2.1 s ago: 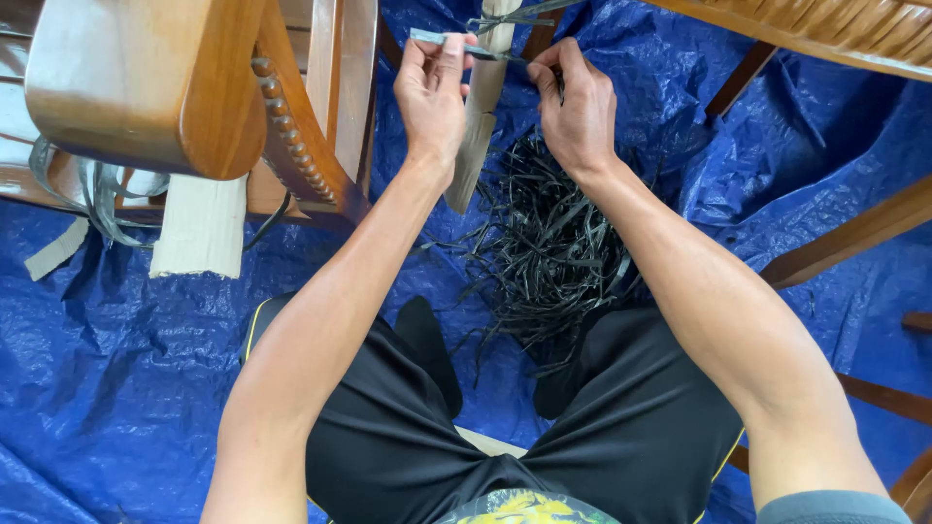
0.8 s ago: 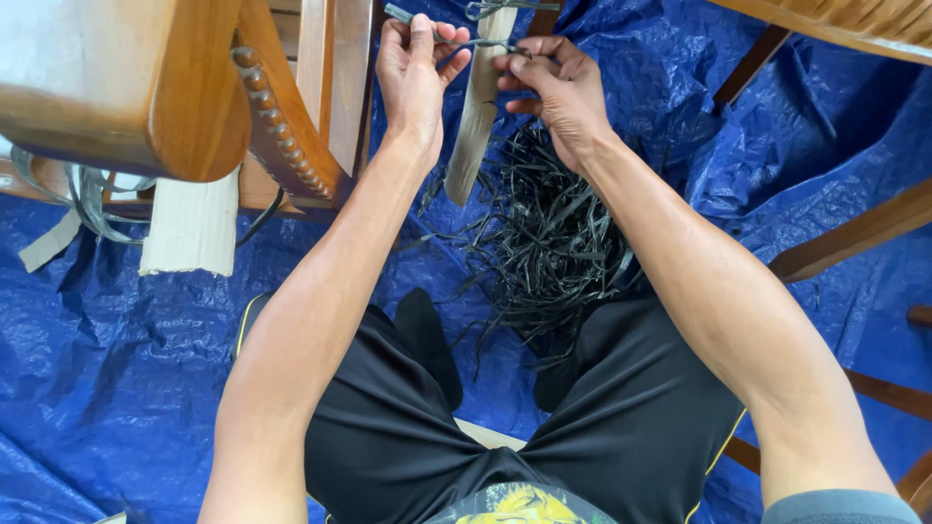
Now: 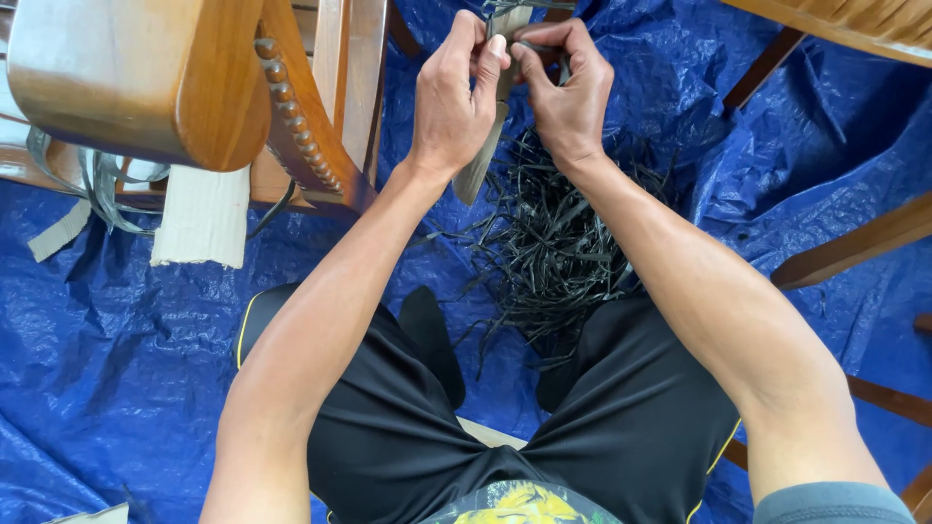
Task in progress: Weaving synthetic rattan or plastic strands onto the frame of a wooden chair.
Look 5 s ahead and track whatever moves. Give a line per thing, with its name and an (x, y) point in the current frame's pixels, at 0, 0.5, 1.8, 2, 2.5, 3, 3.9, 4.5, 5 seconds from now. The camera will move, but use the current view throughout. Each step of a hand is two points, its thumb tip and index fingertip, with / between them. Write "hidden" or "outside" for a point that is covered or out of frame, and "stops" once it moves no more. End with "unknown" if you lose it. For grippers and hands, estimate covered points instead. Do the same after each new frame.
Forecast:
dark plastic tying strand: (510, 48) (524, 41) (511, 33) (505, 34) (501, 41) (505, 37) (481, 35) (519, 65) hidden
left hand: (501, 36)/(488, 50) (508, 44)/(496, 57) (496, 55)/(498, 34) (498, 49)/(489, 35) (494, 41)/(490, 29) (471, 42)/(455, 44) (493, 59)/(481, 47) (481, 60)/(471, 52) (500, 66)/(485, 79)
right hand: (517, 43)/(528, 40) (511, 36)/(522, 33) (517, 24)/(521, 19) (510, 25)/(517, 21) (502, 54)/(509, 37) (510, 41)/(510, 37) (482, 41)/(492, 35) (552, 39)/(560, 40) (608, 160)/(627, 169)

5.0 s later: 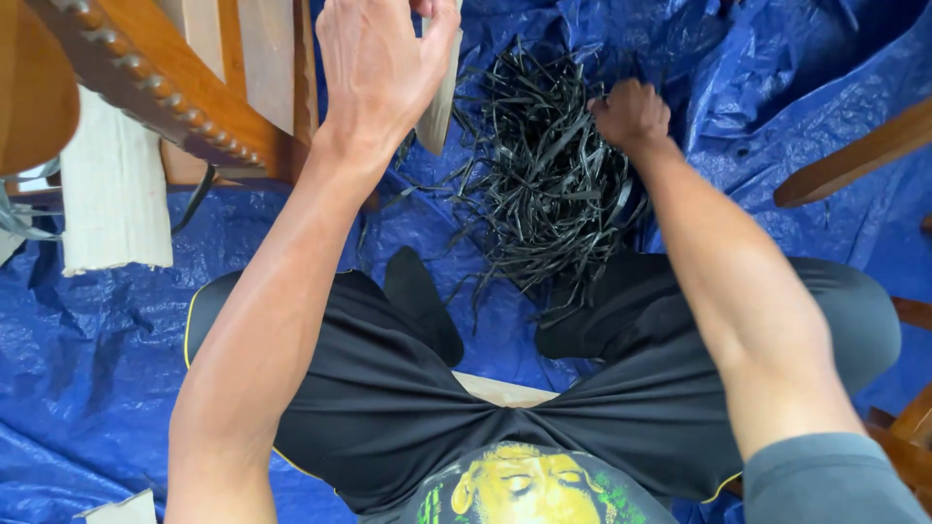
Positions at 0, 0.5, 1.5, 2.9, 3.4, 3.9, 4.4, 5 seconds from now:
dark plastic tying strand: hidden (591, 119) (486, 4) (452, 55) (444, 25) (447, 28) (444, 25) (443, 37)
right hand: (586, 102)/(607, 109) (595, 99)/(589, 100) (491, 11)/outside (455, 36)/(442, 16) (451, 26)/(444, 14) (447, 38)/(452, 20) (451, 22)/(461, 12) (446, 38)/(455, 24)

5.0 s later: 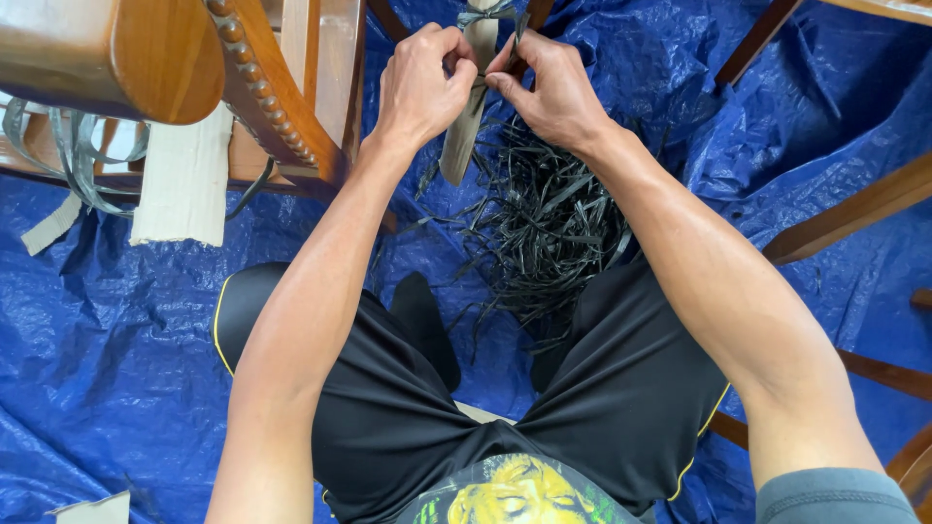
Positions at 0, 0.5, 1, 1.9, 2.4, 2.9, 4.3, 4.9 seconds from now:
dark plastic tying strand: (485, 77) (490, 68) (483, 78) (483, 49) (474, 54) (474, 51) (481, 41) (482, 52)
left hand: (465, 61)/(465, 63) (486, 49)/(491, 78) (481, 54)/(477, 81) (424, 28)/(444, 38) (411, 26)/(431, 42) (445, 37)/(444, 35) (484, 45)/(474, 38) (472, 55)/(459, 61)
right hand: (488, 78)/(497, 67) (495, 70)/(504, 57) (489, 77)/(500, 68) (524, 44)/(534, 50) (527, 56)/(540, 29) (505, 58)/(508, 56) (482, 53)/(486, 42) (484, 39)/(488, 37)

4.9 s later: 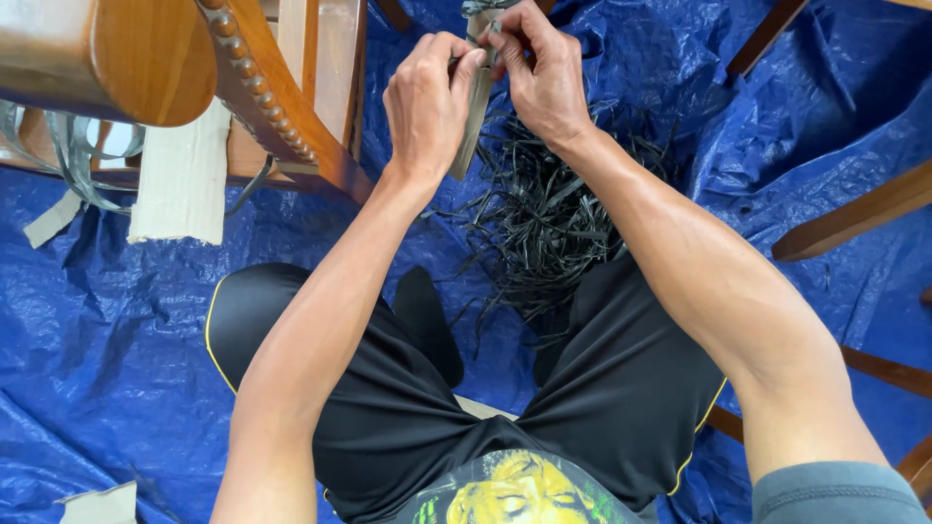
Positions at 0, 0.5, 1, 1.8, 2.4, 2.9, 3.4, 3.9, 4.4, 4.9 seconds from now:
dark plastic tying strand: (489, 47) (493, 42) (485, 41) (493, 34) (495, 37) (496, 47) (501, 41) (510, 43) stops
dark plastic tying strand: hidden hidden hidden hidden hidden hidden hidden hidden (570, 239) (590, 199)
left hand: (478, 49)/(465, 55) (505, 30)/(488, 28) (469, 48)/(467, 45) (480, 49)/(479, 35) (487, 27)/(476, 39) (479, 27)/(482, 39) (474, 27)/(477, 37) (553, 223)/(553, 212) (558, 233)/(556, 221) (578, 184)/(578, 170)
right hand: (491, 32)/(495, 30) (485, 43)/(488, 35) (494, 27)/(493, 34) (492, 45)/(499, 43) (499, 43)/(508, 34) (512, 47)/(525, 44) (551, 66)/(569, 28) (666, 124)/(688, 107) (702, 165)/(723, 154) (694, 176)/(703, 168)

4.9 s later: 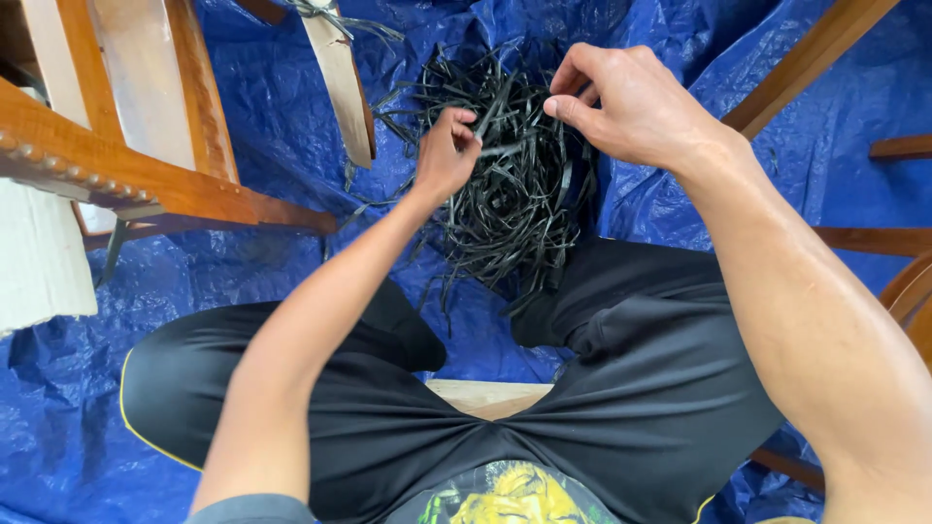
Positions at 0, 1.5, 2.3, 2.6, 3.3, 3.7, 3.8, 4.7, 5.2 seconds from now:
dark plastic tying strand: (495, 148) (407, 61) (296, 56) (315, 76) (312, 94) (304, 52) (306, 70) (332, 59) (340, 59)
left hand: (478, 137)/(472, 122) (338, 53)/(362, 78) (293, 49)/(292, 35) (315, 88)/(303, 63) (308, 89)/(300, 69) (334, 107)/(323, 98) (332, 103)/(321, 93) (323, 57)/(318, 61) (329, 66)/(340, 68)
right hand: (552, 102)/(562, 90) (410, 36)/(401, 32) (380, 65)/(394, 74) (335, 80)/(347, 82) (323, 74)/(305, 57) (323, 73)/(301, 54) (327, 83)/(291, 58) (356, 75)/(336, 61) (346, 55)/(356, 55)

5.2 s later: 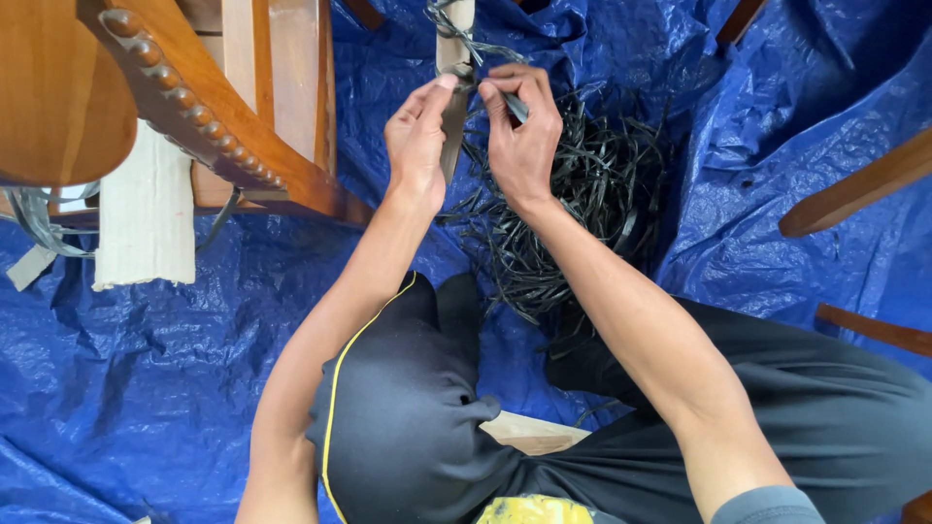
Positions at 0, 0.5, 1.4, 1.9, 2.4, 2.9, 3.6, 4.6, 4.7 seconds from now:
dark plastic tying strand: (469, 82) (454, 79) (452, 71) (459, 69) (458, 72) (454, 79) (459, 76) stops
left hand: (451, 83)/(458, 86) (388, 59)/(399, 67) (397, 41)/(407, 51) (452, 73)/(441, 76) (449, 74)/(444, 82) (454, 72)/(464, 85) (452, 75)/(451, 82) (435, 60)/(428, 58) (438, 62)/(433, 55)
right hand: (484, 83)/(492, 85) (518, 67)/(514, 86) (481, 65)/(476, 82) (484, 70)/(478, 77) (481, 73)/(477, 83) (458, 104)/(450, 113) (476, 78)/(463, 89) (490, 70)/(483, 86) (512, 84)/(503, 97)

